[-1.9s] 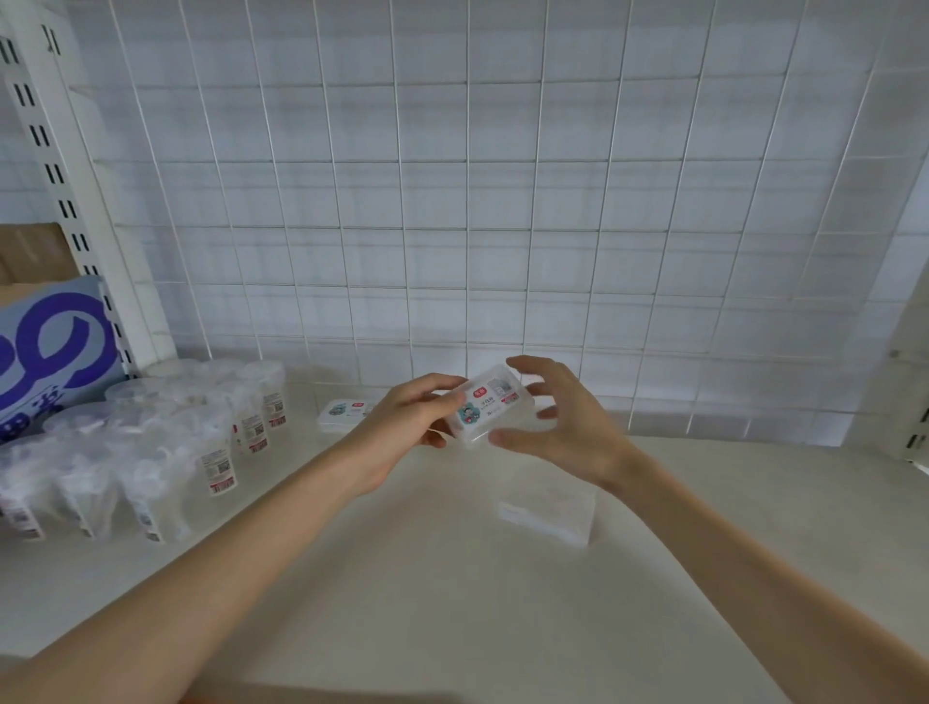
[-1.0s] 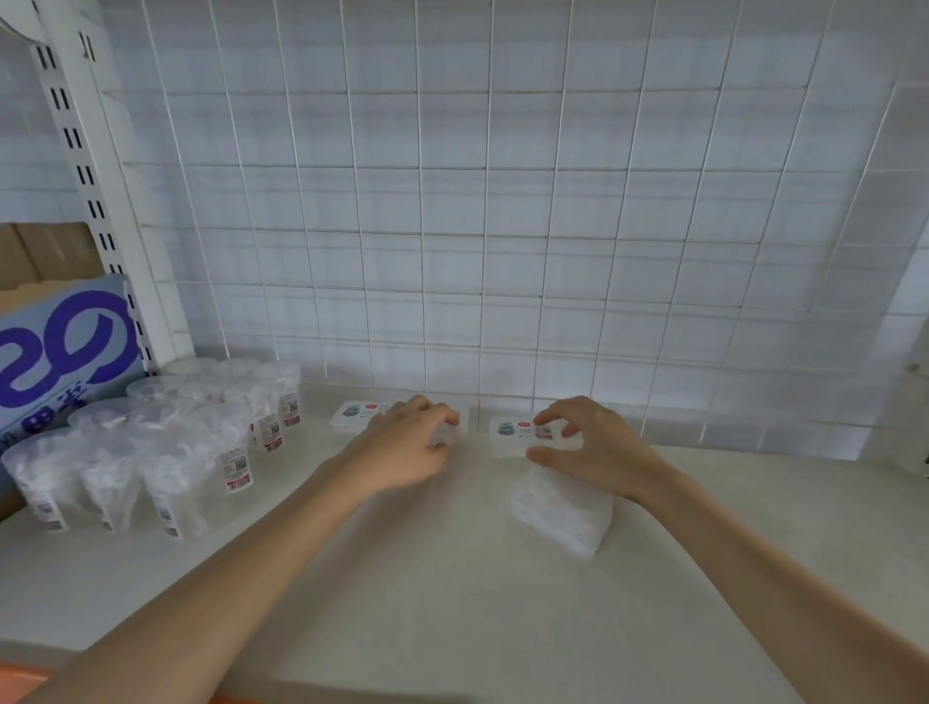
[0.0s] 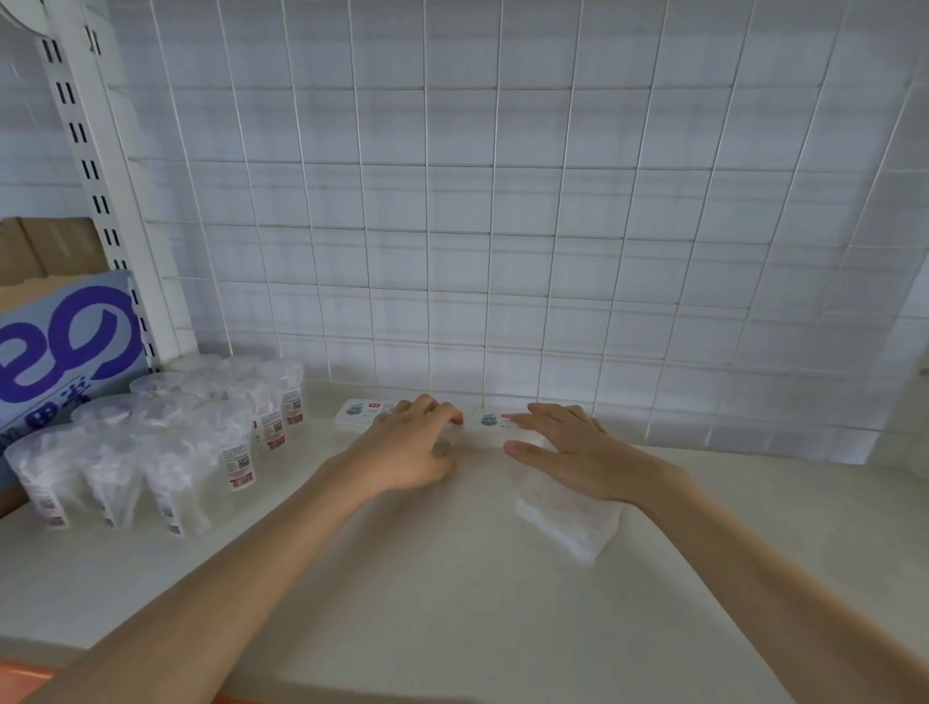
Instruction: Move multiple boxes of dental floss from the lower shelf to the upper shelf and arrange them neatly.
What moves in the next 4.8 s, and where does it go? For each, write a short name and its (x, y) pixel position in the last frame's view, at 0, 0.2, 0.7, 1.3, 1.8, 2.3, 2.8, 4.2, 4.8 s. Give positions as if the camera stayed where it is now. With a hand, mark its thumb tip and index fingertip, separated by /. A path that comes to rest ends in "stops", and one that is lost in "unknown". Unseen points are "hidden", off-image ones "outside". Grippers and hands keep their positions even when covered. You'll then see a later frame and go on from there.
clear dental floss box: (568, 518) (568, 518) (547, 492) (516, 408) (514, 393) (505, 399) (510, 421) (588, 404) (584, 434)
left hand: (451, 451)/(462, 416) (451, 449)/(464, 414) (476, 413)/(482, 421) (484, 387)/(486, 414) (447, 360)/(463, 400) (470, 393)/(476, 370) (479, 395)/(495, 385) (511, 444)/(507, 398) (513, 474)/(508, 424)
right hand: (506, 442)/(507, 407) (526, 483)/(542, 400) (551, 518)/(534, 456) (526, 390)/(533, 368) (542, 395)/(536, 374) (549, 422)/(531, 394) (527, 415)/(515, 395) (597, 425)/(605, 398) (590, 447)/(590, 423)

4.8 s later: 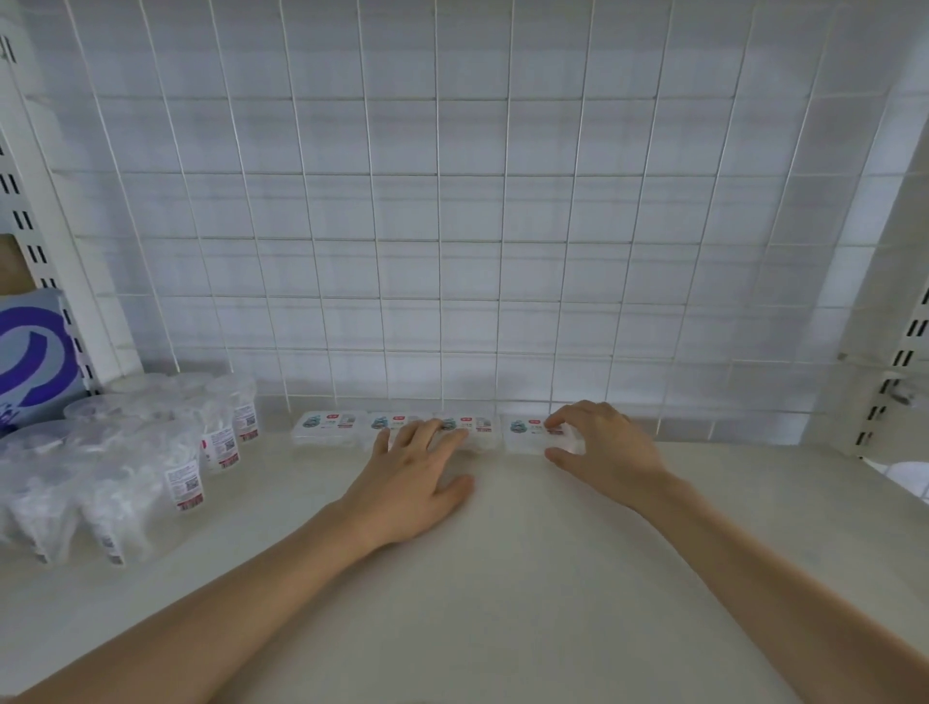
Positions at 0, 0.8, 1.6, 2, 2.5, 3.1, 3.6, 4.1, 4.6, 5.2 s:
left hand: (470, 476)/(466, 427) (473, 469)/(465, 408) (527, 520)/(479, 420) (595, 631)/(518, 490) outside/(579, 571) outside outside outside outside outside
right hand: (546, 444)/(547, 421) (538, 448)/(543, 407) (590, 499)/(617, 446) (685, 590)/(715, 511) outside/(845, 615) outside outside outside outside outside

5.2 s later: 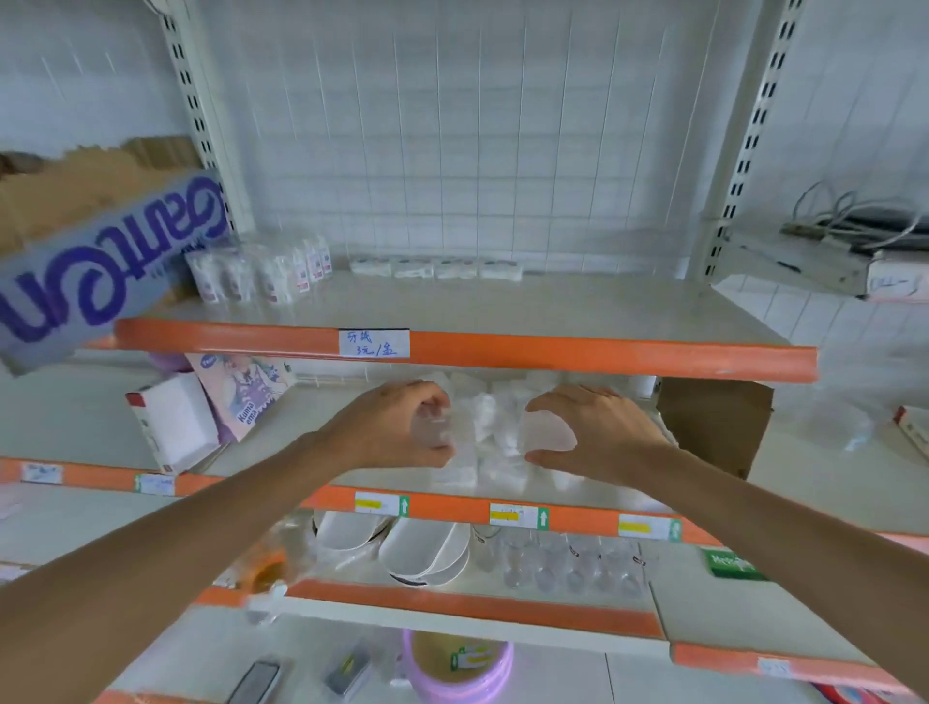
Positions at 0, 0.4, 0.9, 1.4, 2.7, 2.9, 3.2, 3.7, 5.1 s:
clear dental floss box: (441, 425) (389, 295) (416, 282) (468, 249) (509, 249) (506, 252) (512, 258) (523, 250) (548, 263)
clear dental floss box: (547, 433) (518, 318) (521, 293) (526, 295) (529, 306) stops
left hand: (454, 453)/(446, 411) (399, 319)/(398, 283) (421, 301)/(421, 271) (476, 265)/(472, 241) (498, 246)/(492, 252) (494, 250)/(491, 243) (497, 246)/(497, 244) (513, 258)/(512, 254) (503, 277)/(503, 257)
right hand: (527, 449)/(525, 400) (491, 332)/(492, 286) (495, 299)/(508, 267) (498, 299)/(506, 277) (533, 263)/(523, 241) (530, 258)/(527, 242) (526, 255)/(522, 251) (528, 256)/(528, 246) (550, 274)/(560, 264)

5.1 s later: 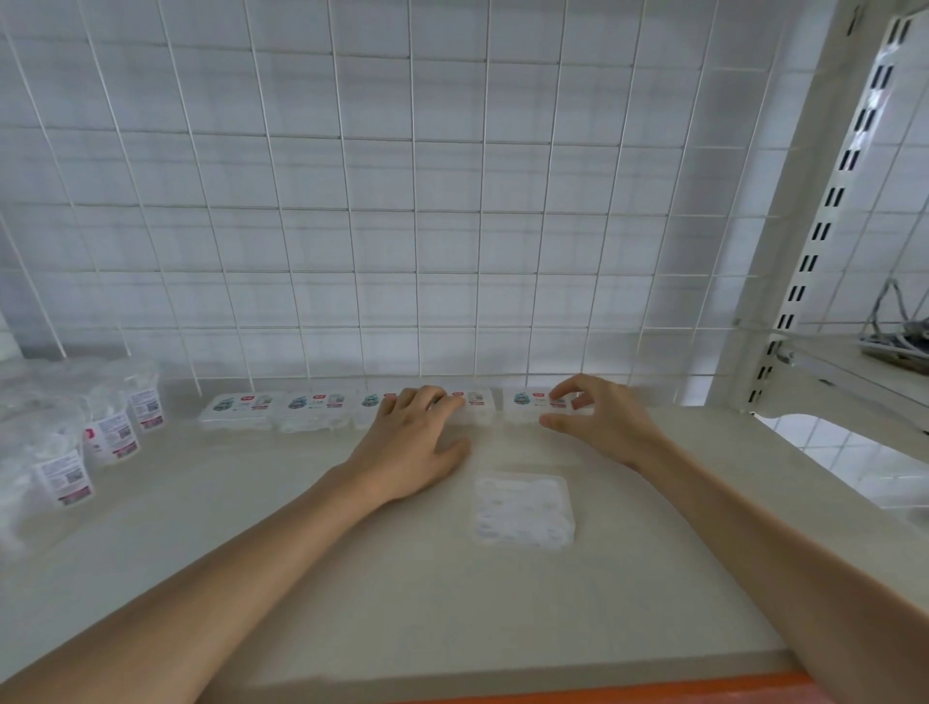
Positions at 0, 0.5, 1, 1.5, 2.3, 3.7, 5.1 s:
clear dental floss box: (523, 509) (523, 509) (523, 509) (514, 473) (482, 397) (497, 395) (566, 373)
left hand: (468, 434)/(463, 391) (468, 432)/(463, 389) (513, 449)/(506, 434) (511, 505)/(498, 444) (493, 409)/(455, 362) (469, 382)/(460, 362) (505, 437)/(495, 398)
right hand: (541, 420)/(552, 399) (535, 417)/(540, 396) (538, 397)/(540, 387) (540, 381)/(535, 382) (517, 385)/(512, 365) (518, 393)/(508, 369) (577, 396)/(580, 355)

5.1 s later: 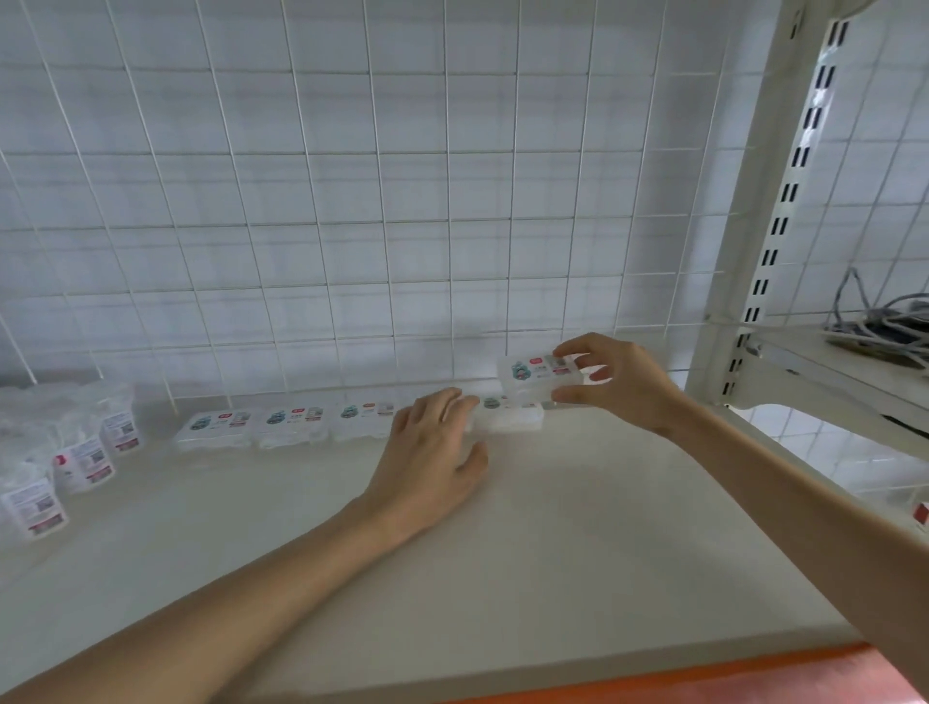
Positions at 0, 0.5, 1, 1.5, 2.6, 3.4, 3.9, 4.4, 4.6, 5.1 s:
clear dental floss box: (541, 375) (579, 408) (575, 406) (571, 402) (579, 409) stops
left hand: (481, 442)/(472, 403) (533, 453)/(509, 408) (534, 457)/(509, 407) (537, 451)/(496, 399) outside/(265, 672) outside outside outside outside outside
right hand: (552, 397)/(553, 356) (590, 428)/(593, 392) (580, 422)/(576, 393) (538, 440)/(527, 395) (471, 703)/(500, 578) outside outside/(532, 645) outside/(521, 662) outside/(525, 668) outside

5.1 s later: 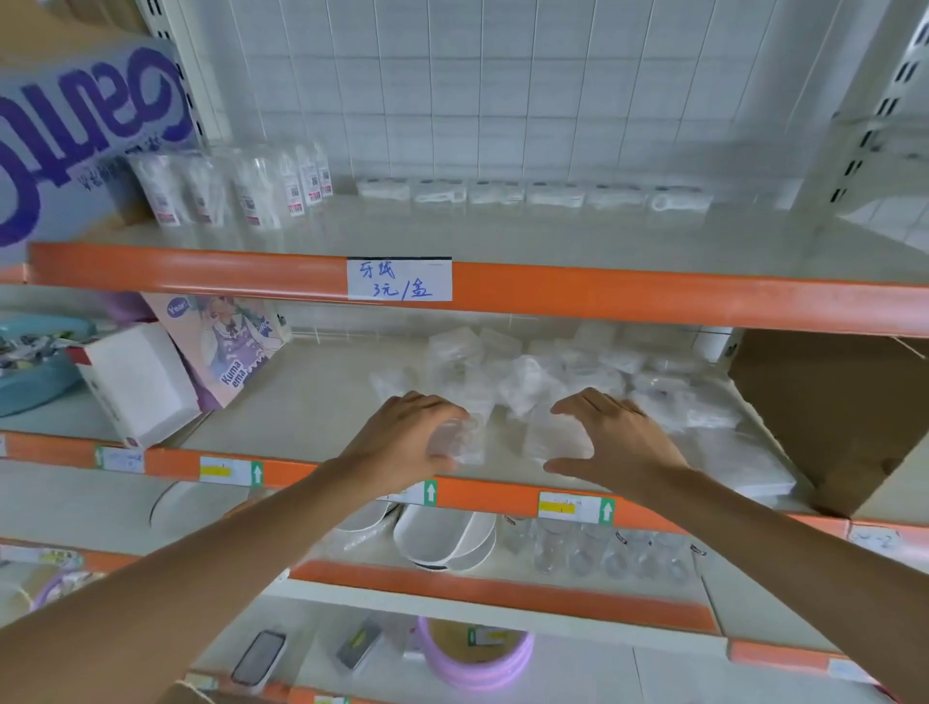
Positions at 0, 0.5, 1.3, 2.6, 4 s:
clear dental floss box: (457, 440) (397, 409) (369, 176) (407, 179) (406, 180)
clear dental floss box: (559, 435) (529, 409) (530, 180) (569, 213) (569, 213)
left hand: (457, 457)/(468, 409) (399, 432)/(426, 375) (381, 201)/(396, 145) (411, 194)/(410, 147) (382, 162)/(393, 157)
right hand: (541, 461)/(548, 406) (504, 435)/(508, 364) (495, 204)/(517, 146) (416, 154)/(419, 177) (426, 162)/(429, 160)

